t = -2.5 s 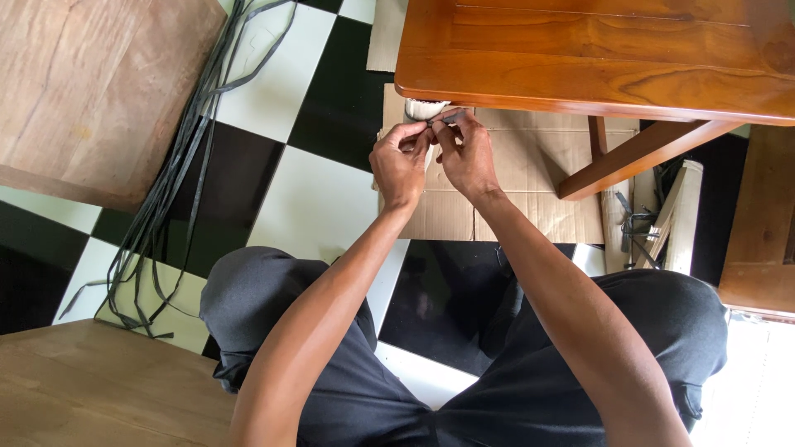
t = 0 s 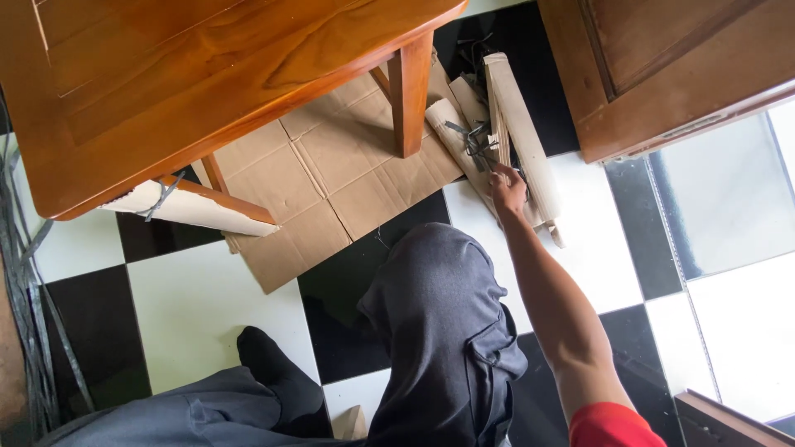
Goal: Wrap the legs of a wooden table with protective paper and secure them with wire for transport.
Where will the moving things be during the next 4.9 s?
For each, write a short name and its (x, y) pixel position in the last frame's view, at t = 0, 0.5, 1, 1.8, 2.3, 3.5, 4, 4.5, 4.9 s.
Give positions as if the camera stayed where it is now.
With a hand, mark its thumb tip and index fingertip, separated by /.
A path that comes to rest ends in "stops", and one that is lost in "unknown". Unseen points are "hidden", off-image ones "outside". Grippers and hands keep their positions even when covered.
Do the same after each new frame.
dark gray tie strip: hidden (502, 160) (541, 135) (169, 269) (208, 168) (225, 193) (217, 231) (223, 222) (216, 230)
right hand: (491, 175)/(492, 165) (511, 180)/(513, 166) (568, 135)/(571, 123) (254, 275)/(247, 287) (221, 163)/(220, 170) (240, 200)/(231, 194) (224, 237)/(198, 232) (230, 227)/(208, 226) (219, 226)/(209, 226)

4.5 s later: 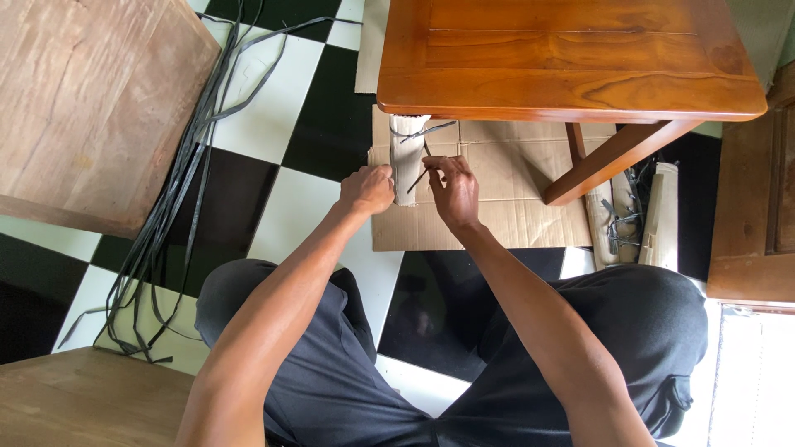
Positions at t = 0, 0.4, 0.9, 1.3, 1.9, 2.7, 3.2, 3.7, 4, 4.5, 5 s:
dark gray tie strip: (425, 165) (416, 168) (406, 171) (397, 163) (410, 155) (408, 154) (410, 153) (409, 148) (411, 150) (401, 148) (397, 145)
left hand: (387, 182)/(387, 189) (386, 185)/(385, 190) (389, 185)/(388, 195) (406, 184)/(402, 194) (402, 152)/(399, 168) (411, 155)/(409, 171) (394, 154)/(394, 160) (368, 149)/(374, 149) (366, 148)/(371, 149) (366, 147)/(370, 149) (389, 147)/(388, 152)
right hand: (432, 171)/(422, 162) (429, 166)/(425, 162) (416, 168)/(414, 164) (407, 166)/(401, 162) (405, 161)/(402, 168) (412, 165)/(412, 165) (430, 147)/(427, 152) (448, 142)/(440, 151) (448, 137)/(444, 145) (420, 154)/(414, 157) (422, 142)/(414, 152)

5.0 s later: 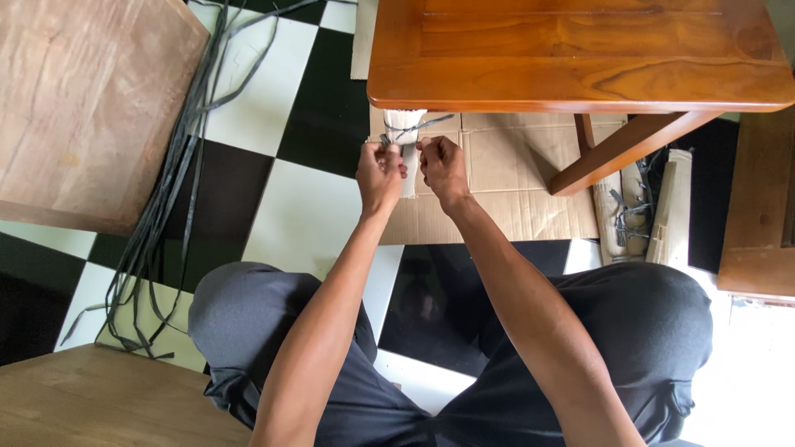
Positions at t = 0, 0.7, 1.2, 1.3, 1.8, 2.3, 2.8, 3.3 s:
dark gray tie strip: (400, 143) (409, 148) stops
left hand: (391, 145)/(390, 149) (409, 149)/(411, 150) (406, 150)/(407, 154) (407, 150)/(408, 155) (409, 151)/(407, 157) (405, 154)/(401, 149) (403, 155)/(401, 153) (394, 153)/(395, 151)
right hand: (427, 140)/(418, 150) (419, 157)/(412, 157) (410, 165)/(407, 168) (408, 163)/(407, 169) (414, 157)/(407, 161) (416, 150)/(411, 160) (415, 150)/(413, 160) (422, 150)/(420, 160)

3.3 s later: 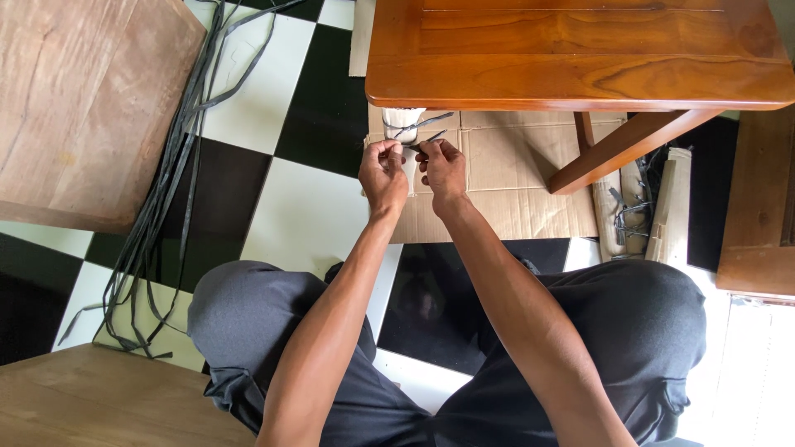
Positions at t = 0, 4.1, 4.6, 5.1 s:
dark gray tie strip: (411, 147) (408, 173) stops
dark gray tie strip: hidden hidden (624, 219) (742, 229)
right hand: (423, 143)/(421, 153) (621, 238)/(620, 234) (618, 220)/(623, 212) (794, 194)/outside

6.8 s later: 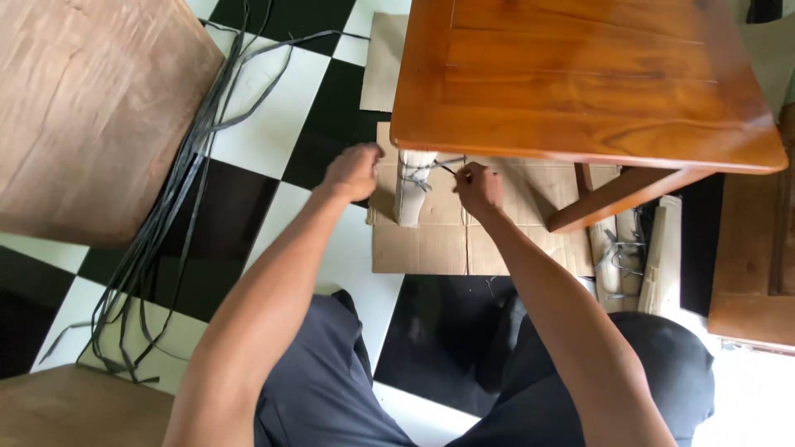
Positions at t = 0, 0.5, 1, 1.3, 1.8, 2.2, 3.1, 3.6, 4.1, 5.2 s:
dark gray tie strip: (448, 170) (440, 167) (430, 191) (425, 203) (409, 213) (403, 201) (404, 204) (406, 200) (412, 201) (416, 195)
left hand: (371, 168)/(380, 154) (386, 166)/(391, 167) (383, 198)/(383, 204) (391, 218)/(393, 220) (400, 232)/(403, 235) (405, 232)/(411, 234) (391, 209)/(396, 201) (405, 208)/(401, 201) (407, 202)/(408, 209) (393, 196)/(391, 197)
right hand: (456, 175)/(459, 176) (433, 172)/(436, 174) (438, 202)/(436, 199) (429, 215)/(418, 208) (417, 213)/(411, 210) (411, 204)/(410, 203) (405, 206)/(403, 206) (412, 208)/(409, 207) (418, 209)/(414, 209) (434, 194)/(433, 198)

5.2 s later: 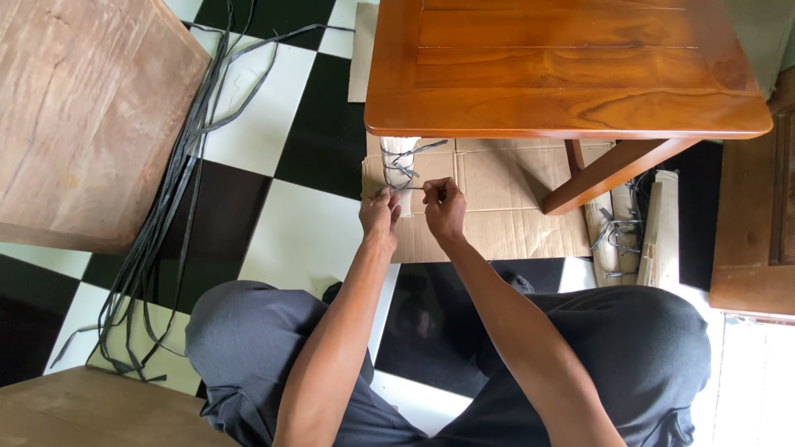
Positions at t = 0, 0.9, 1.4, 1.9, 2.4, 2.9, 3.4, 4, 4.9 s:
left hand: (386, 189)/(385, 191) (387, 187)/(387, 187) (384, 185)/(385, 185) (387, 179)/(386, 182) (404, 184)/(403, 185) stops
right hand: (427, 185)/(426, 189) (407, 187)/(415, 179) (414, 179)/(410, 186) (419, 173)/(415, 180) (421, 178)/(413, 182) (407, 197)/(399, 201) (409, 190)/(405, 195) (413, 184)/(407, 186) (415, 180)/(407, 187)

